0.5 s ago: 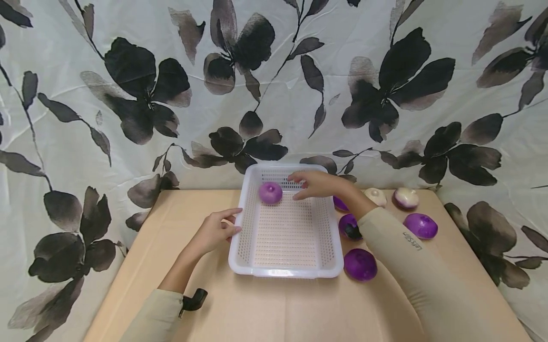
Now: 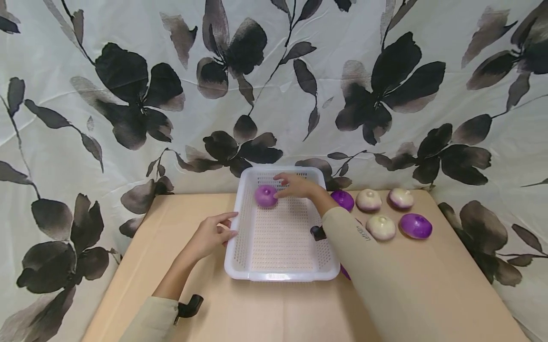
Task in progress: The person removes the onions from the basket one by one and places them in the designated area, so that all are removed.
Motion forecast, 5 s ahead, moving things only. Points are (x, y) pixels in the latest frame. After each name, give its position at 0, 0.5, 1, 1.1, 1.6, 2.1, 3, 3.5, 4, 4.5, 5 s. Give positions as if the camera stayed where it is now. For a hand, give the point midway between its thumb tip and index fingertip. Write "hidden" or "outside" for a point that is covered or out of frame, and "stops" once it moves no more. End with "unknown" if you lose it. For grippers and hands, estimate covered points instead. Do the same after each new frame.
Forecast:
light purple onion: (266, 197) (266, 197) (264, 196) (263, 196) (263, 197) (270, 186) (296, 173) (332, 188) (370, 219) (391, 247) (393, 259)
right hand: (272, 188) (267, 190) (261, 196) (260, 196) (260, 197) (267, 186) (292, 171) (330, 186) (368, 218) (389, 248) (393, 260)

